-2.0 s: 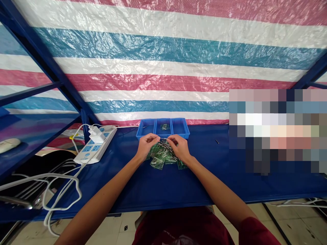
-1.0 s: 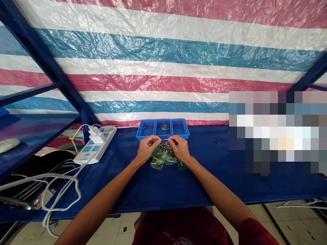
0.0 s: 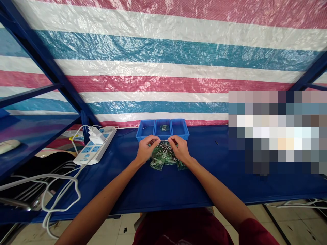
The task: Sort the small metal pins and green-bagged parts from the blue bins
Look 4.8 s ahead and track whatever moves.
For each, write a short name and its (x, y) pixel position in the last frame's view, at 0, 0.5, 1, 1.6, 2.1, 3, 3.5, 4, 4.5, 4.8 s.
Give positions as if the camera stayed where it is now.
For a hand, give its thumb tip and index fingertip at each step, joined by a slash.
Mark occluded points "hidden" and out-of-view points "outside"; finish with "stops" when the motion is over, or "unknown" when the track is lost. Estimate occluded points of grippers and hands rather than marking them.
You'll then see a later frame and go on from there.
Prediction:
left hand: (160, 141)/(160, 142) (160, 140)/(160, 143) (159, 139)/(161, 139) (161, 141)/(161, 137) (160, 140)/(161, 139) (161, 142)/(160, 147) (161, 141)/(160, 140) (156, 136)/(156, 136) (162, 142)/(162, 141) (159, 139)/(160, 140)
right hand: (169, 140)/(167, 142) (168, 141)/(166, 144) (167, 141)/(166, 146) (166, 142)/(164, 143) (162, 147)/(162, 149) (168, 140)/(167, 142) (169, 140)/(168, 144) (169, 139)/(166, 143) stops

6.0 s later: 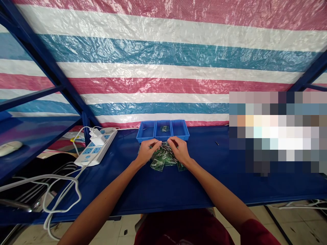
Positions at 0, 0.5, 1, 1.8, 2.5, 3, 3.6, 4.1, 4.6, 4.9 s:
small metal pin: (165, 142) (163, 142) (165, 141) (163, 143) (144, 128) hidden hidden hidden hidden hidden
left hand: (162, 142)/(160, 149) (161, 141)/(161, 141) (162, 142)/(162, 138) (162, 143)/(162, 136) (144, 128)/(148, 132) (159, 144)/(160, 144) (160, 148)/(161, 146) (160, 147)/(160, 147) stops
right hand: (169, 140)/(167, 144) (167, 142)/(165, 144) (170, 140)/(166, 140) (166, 143)/(164, 145) (170, 140)/(167, 142) (168, 142)/(167, 145) (170, 141)/(168, 144) (176, 140)/(174, 143) (185, 148)/(179, 141) (183, 151)/(179, 142)

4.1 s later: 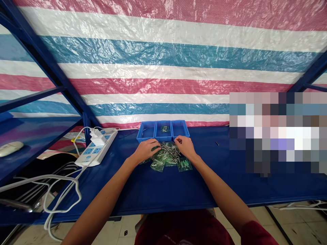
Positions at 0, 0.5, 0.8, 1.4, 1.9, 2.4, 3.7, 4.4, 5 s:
small green bag of parts: hidden (179, 146) (179, 146) (179, 146) (174, 141) (164, 144) stops
left hand: (161, 148)/(161, 148) (159, 145)/(159, 146) (159, 146)/(160, 146) (160, 147)/(161, 147) (160, 144)/(161, 141) (162, 143)/(161, 146) (163, 144)/(160, 146) (163, 144)/(162, 142) (162, 143)/(162, 139)
right hand: (176, 141)/(174, 143) (185, 149)/(179, 142) (183, 151)/(180, 143) (183, 146)/(180, 143) (176, 139)/(174, 140) (168, 142)/(165, 140) (169, 143)/(165, 140) (171, 141)/(167, 137) (170, 142)/(167, 137)

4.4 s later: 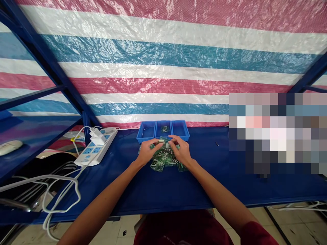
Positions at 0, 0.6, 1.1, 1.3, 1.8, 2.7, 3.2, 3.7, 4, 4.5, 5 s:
small green bag of parts: (165, 143) (164, 143) (164, 143) (163, 158) (160, 128) stops
small metal pin: hidden hidden hidden hidden hidden hidden (172, 142) (172, 140) (172, 140) (170, 139) (166, 141)
left hand: (163, 144)/(162, 142) (162, 143)/(162, 139) (153, 134)/(156, 137) (150, 133)/(154, 137) (149, 134)/(152, 136) (157, 141)/(160, 141) (158, 141)/(160, 141) (158, 141)/(160, 141) (158, 141)/(160, 141) (158, 141)/(160, 141) (161, 143)/(163, 142)
right hand: (171, 141)/(167, 137) (170, 142)/(167, 137) (170, 140)/(168, 141) (164, 153)/(166, 154) (176, 136)/(173, 136) (175, 149)/(174, 151) (174, 143)/(173, 145) (173, 141)/(173, 144) (173, 139)/(172, 141) (172, 140)/(169, 139) (170, 140)/(168, 140)

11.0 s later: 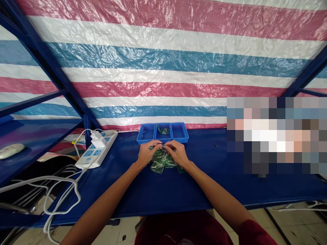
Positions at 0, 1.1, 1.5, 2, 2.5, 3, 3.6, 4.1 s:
left hand: (161, 144)/(162, 144) (161, 144)/(161, 146) (162, 144)/(162, 144) (155, 137)/(157, 135) (159, 147)/(158, 135) (156, 145)/(158, 140) (161, 136)/(161, 136) (161, 132)/(160, 131)
right hand: (165, 146)/(163, 147) (166, 145)/(165, 145) (166, 145)/(163, 146) (169, 142)/(166, 144) (167, 151)/(166, 144) (170, 160)/(168, 149) (171, 143)/(168, 144) (172, 143)/(169, 145)

